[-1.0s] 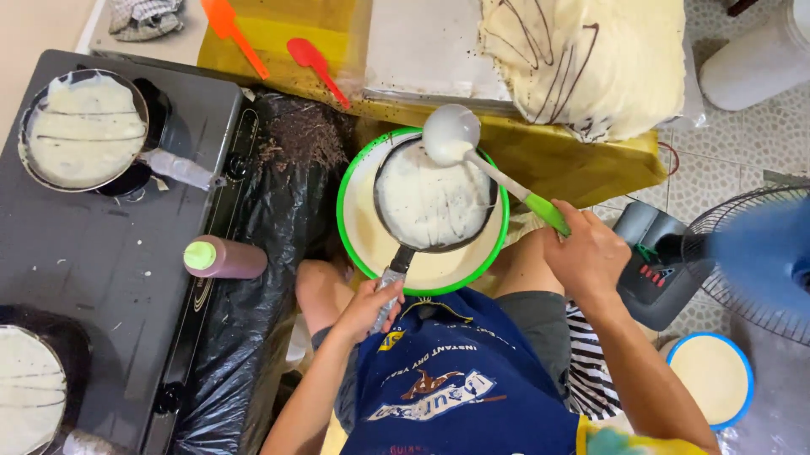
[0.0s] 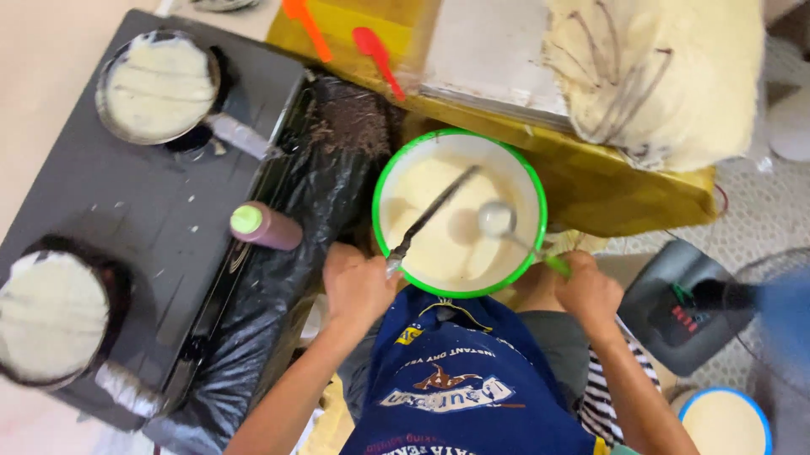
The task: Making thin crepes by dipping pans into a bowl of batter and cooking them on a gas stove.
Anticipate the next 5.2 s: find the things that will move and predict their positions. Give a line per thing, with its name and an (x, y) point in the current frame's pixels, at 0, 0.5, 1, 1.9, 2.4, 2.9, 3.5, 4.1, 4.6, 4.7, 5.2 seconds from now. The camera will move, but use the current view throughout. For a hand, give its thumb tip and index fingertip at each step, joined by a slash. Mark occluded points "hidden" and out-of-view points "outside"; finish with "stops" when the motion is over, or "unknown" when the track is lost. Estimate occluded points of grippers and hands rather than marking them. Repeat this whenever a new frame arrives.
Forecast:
black crepe pan with wrapped handle: (437, 206) (428, 208) (415, 207) (24, 323) (72, 325) stops
black crepe pan with wrapped handle: (52, 317) (52, 317) (52, 317) (283, 147) (627, 35) (614, 32) (246, 181) (254, 258) (459, 214) (457, 218) (226, 219)
metal ladle with green handle: (523, 243) (492, 271) (514, 276) stops
chocolate squeeze bottle with green cap: (267, 226) (267, 226) (267, 226) (267, 226) (267, 226) (267, 226) (310, 225) (359, 224) (528, 262) (523, 226) (353, 168)
thin crepe with chocolate stripes: (51, 317) (51, 317) (51, 317) (286, 147) hidden hidden (601, 50) stops
left hand: (402, 268)/(379, 269) (374, 273)/(372, 276) (362, 306)/(346, 295) (126, 356)/(161, 357) unknown
right hand: (559, 277)/(565, 262) (514, 287)/(516, 274) (303, 318)/(300, 302) (395, 247)/(365, 235) (617, 169)/(642, 141) (644, 146)/(665, 96) (354, 274)/(338, 282) (354, 241)/(358, 193) (504, 269)/(512, 227) (508, 247)/(523, 207) (355, 202)/(364, 151)

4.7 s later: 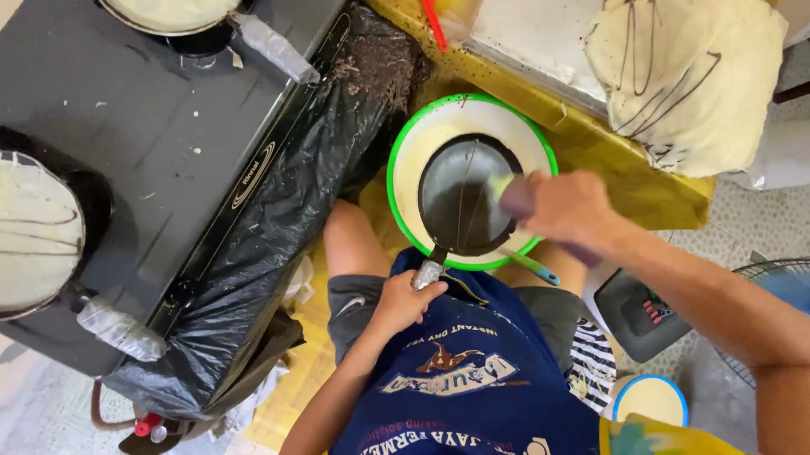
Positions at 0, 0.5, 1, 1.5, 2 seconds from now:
black crepe pan with wrapped handle: (471, 195) (217, 135) (267, 152) (439, 184) (462, 180)
chocolate squeeze bottle with green cap: (544, 217) (389, 114) (354, 137) (321, 159) (321, 159)
left hand: (442, 287)/(426, 294) (297, 286)/(294, 282) (299, 309)/(296, 299) (394, 298)/(387, 294) (427, 278)/(401, 287)
right hand: (521, 235)/(542, 198) (376, 152)/(397, 98) (407, 87)/(397, 80) (620, 318)/(621, 318) (518, 288)/(536, 274)

